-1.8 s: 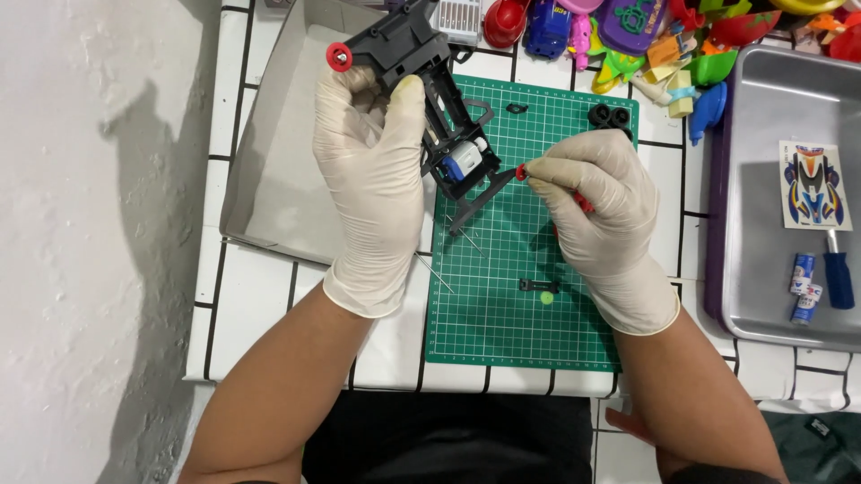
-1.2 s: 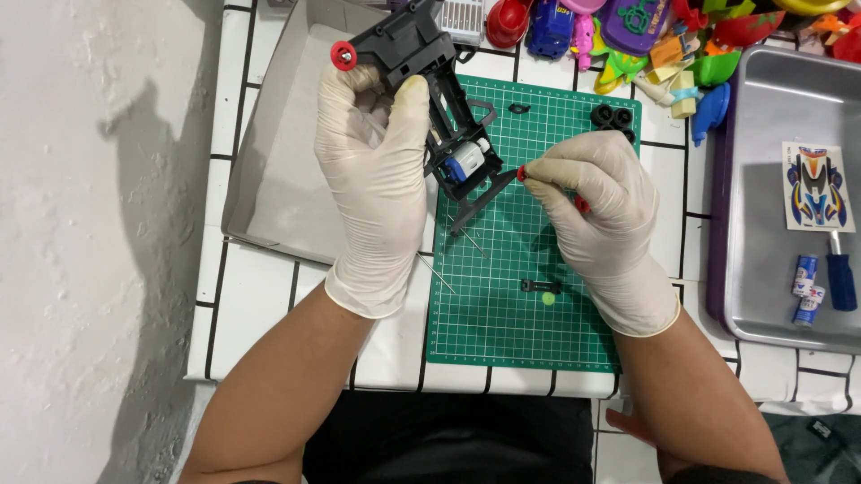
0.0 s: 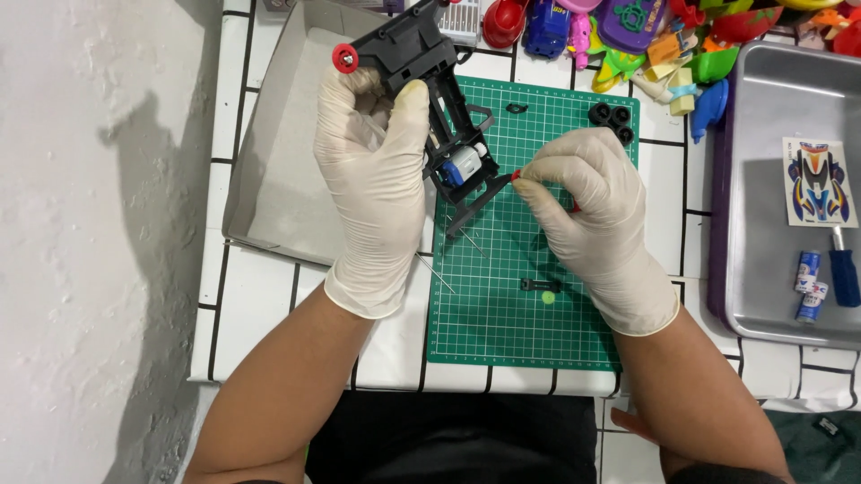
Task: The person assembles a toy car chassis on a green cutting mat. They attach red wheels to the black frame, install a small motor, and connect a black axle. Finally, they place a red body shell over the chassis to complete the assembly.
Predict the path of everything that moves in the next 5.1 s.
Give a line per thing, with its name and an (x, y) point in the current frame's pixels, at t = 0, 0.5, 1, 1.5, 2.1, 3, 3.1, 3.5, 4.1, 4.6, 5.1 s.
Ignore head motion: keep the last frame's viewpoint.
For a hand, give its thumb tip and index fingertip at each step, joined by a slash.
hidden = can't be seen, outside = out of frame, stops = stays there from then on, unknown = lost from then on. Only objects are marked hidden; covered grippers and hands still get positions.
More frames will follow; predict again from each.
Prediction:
black toy car chassis: (437, 114) (432, 112) (433, 113) (422, 105) (420, 85) (445, 65) (449, 69) (454, 73) (454, 74) (462, 73) (458, 82)
small red roller wheel: hidden hidden hidden hidden hidden (550, 154) (550, 156) (543, 163) (532, 161) (537, 161) (544, 158)
left hand: (415, 90)/(390, 73) (407, 87)/(373, 55) (411, 89)/(383, 69) (393, 83)/(350, 44) (375, 66)/(362, 63) (415, 77)/(388, 59) (420, 80)/(395, 60) (426, 87)/(405, 68) (424, 90)/(410, 75) (443, 87)/(435, 75) (495, 123)/(490, 101)
right hand: (517, 170)/(530, 175) (512, 187)/(540, 164) (528, 171)/(527, 173) (556, 170)/(548, 149) (476, 184)/(466, 166) (538, 164)/(556, 137) (537, 165)/(556, 138) (531, 167)/(550, 147) (519, 170)/(536, 147) (516, 169)/(535, 145) (530, 167)/(554, 143)

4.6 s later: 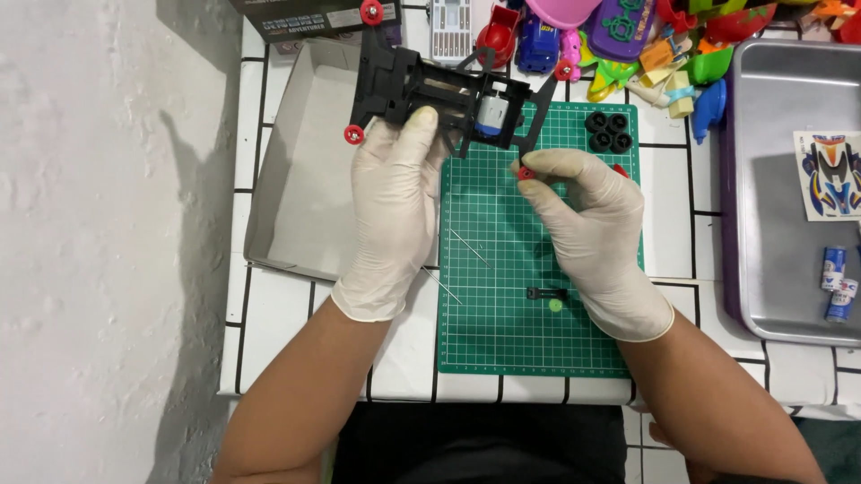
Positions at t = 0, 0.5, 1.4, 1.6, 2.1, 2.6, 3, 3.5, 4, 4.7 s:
black toy car chassis: (448, 98) (444, 106) (394, 98) (397, 96) (396, 97) (437, 126) (439, 128) (441, 126) stops
small red roller wheel: (525, 173) (531, 171) (498, 139) (499, 141) (499, 145) (525, 175) stops
left hand: (431, 112)/(424, 102) (482, 141)/(476, 121) (440, 114)/(431, 98) (441, 118)/(433, 104) (444, 118)/(436, 106) (483, 156)/(481, 159) (485, 154)/(485, 160) (485, 153)/(483, 159) (490, 156)/(488, 166) (491, 156)/(485, 173)
right hand: (506, 183)/(521, 159) (519, 180)/(539, 156) (483, 247)/(478, 245) (484, 250)/(479, 245) (499, 209)/(495, 205) (543, 171)/(547, 170) (537, 168)/(541, 168) (533, 166)/(536, 166) (531, 166)/(534, 166) (531, 168)/(537, 175)

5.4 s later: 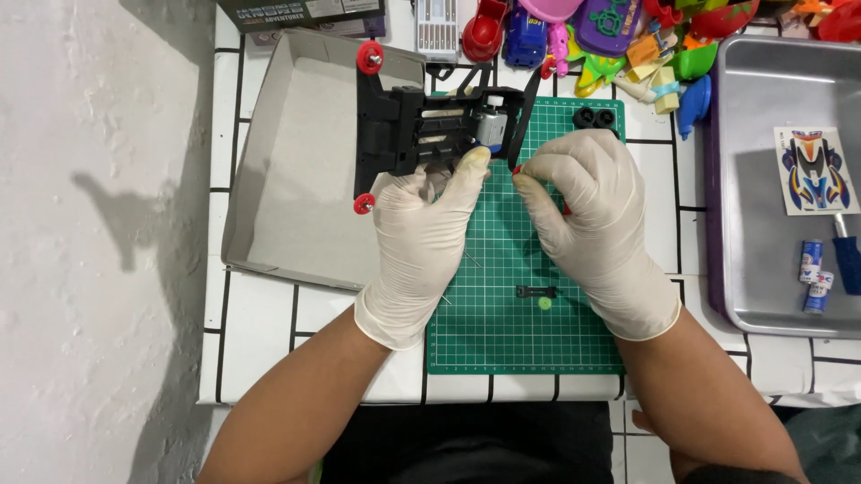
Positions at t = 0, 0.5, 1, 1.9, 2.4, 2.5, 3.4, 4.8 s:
black toy car chassis: (443, 126) (437, 123) (439, 124) (523, 148) (519, 175) (517, 182) (521, 204) (517, 206)
small red roller wheel: (517, 171) (514, 170) (515, 173) (538, 225) (549, 248) (549, 251) (554, 272) (553, 270)
left hand: (487, 156)/(486, 175) (482, 152)/(483, 175) (483, 154)/(482, 165) (528, 176)/(515, 138) (519, 197)/(510, 169) (512, 201)/(502, 171) (523, 227)/(510, 198) (454, 353)/(451, 325)
right hand: (521, 167)/(528, 169) (518, 177)/(538, 170) (527, 170)/(529, 172) (674, 112)/(699, 82) (697, 108)/(713, 85) (696, 110)/(711, 88) (684, 112)/(691, 100) (712, 155)/(723, 148)

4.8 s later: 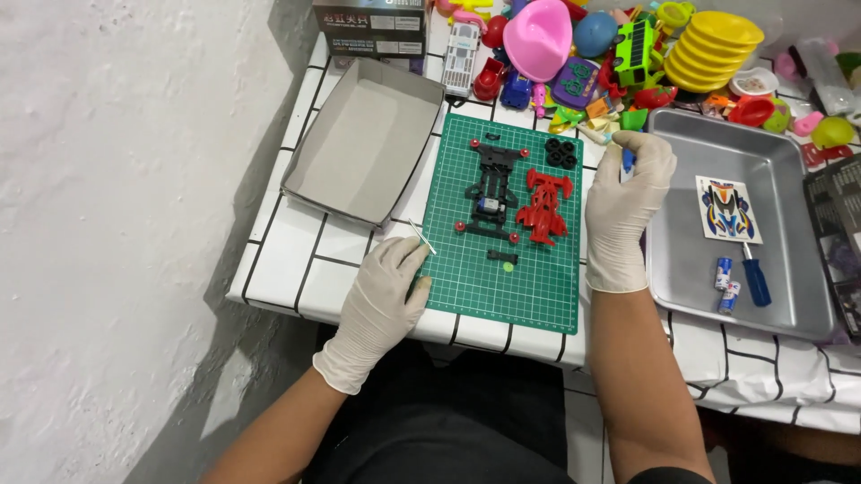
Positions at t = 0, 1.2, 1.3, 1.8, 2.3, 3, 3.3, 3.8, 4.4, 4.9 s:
left hand: (428, 274)/(428, 247) (418, 275)/(416, 246) (415, 269)/(415, 242) (431, 260)/(438, 234) (431, 248)/(435, 242) (434, 241)/(422, 243) (430, 243)/(423, 244) (427, 243)/(426, 235) (425, 241)/(426, 238) (424, 210)/(423, 213)
right hand: (617, 150)/(618, 139) (581, 282)/(579, 269) (582, 283)/(580, 269) (579, 280)/(576, 268) (574, 278)/(570, 267) (573, 274)/(567, 263) (570, 275)/(563, 264) (565, 273)/(559, 265) (564, 272)/(560, 264) (423, 296)/(424, 254)

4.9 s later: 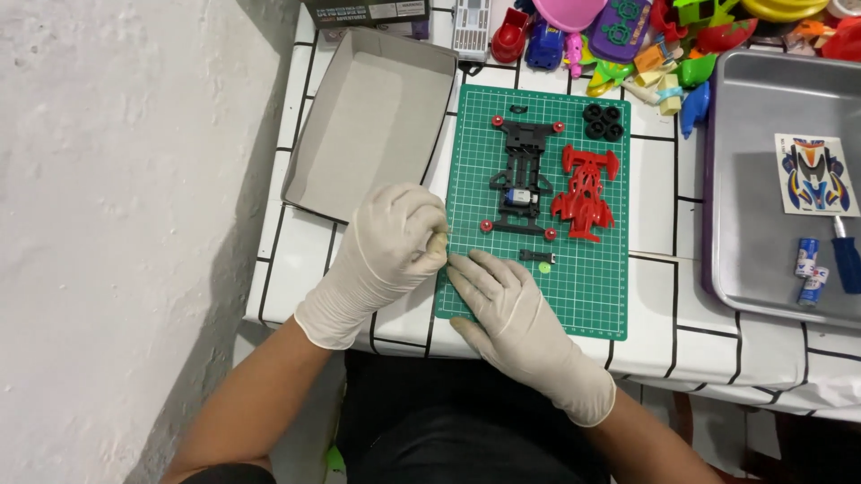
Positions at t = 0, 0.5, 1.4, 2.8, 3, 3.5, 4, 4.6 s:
thin metal axle: hidden (445, 249) (459, 236) (472, 261) stops
left hand: (444, 225)/(444, 229) (400, 230)/(402, 236) (414, 235)/(415, 240) (584, 112)/(587, 98) (583, 111)/(595, 93) (580, 119)/(595, 104) stops
right hand: (450, 318)/(447, 272) (438, 308)/(450, 261) (440, 292)/(455, 247) (664, 125)/(656, 126) (647, 135)/(641, 135) (641, 134)/(634, 131) stops

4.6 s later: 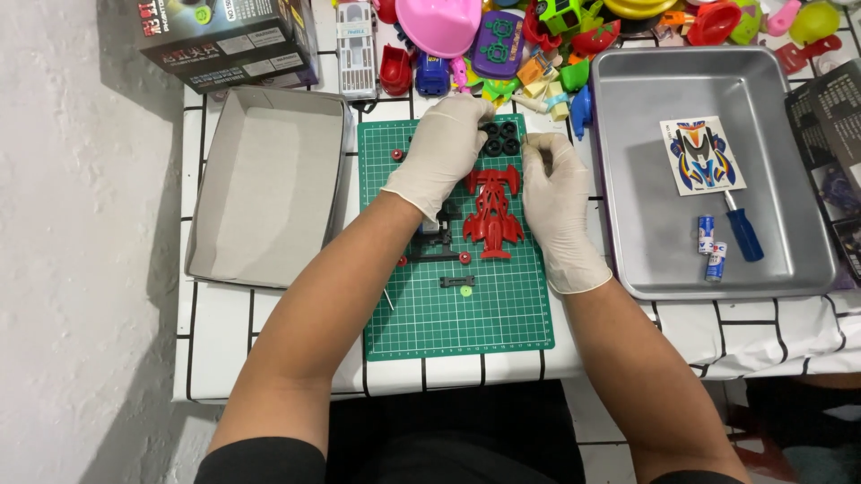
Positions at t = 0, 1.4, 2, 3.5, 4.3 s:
black toy wheel: (490, 129) (409, 193) (415, 198) (411, 192) (414, 198)
left hand: (481, 136)/(492, 119) (427, 198)/(424, 173) (434, 205)/(431, 175) (431, 206)/(419, 168) (429, 211)/(420, 174)
right hand: (529, 147)/(524, 146) (459, 210)/(453, 200) (461, 212)/(454, 203) (467, 189)/(474, 170) (479, 192)/(478, 196)

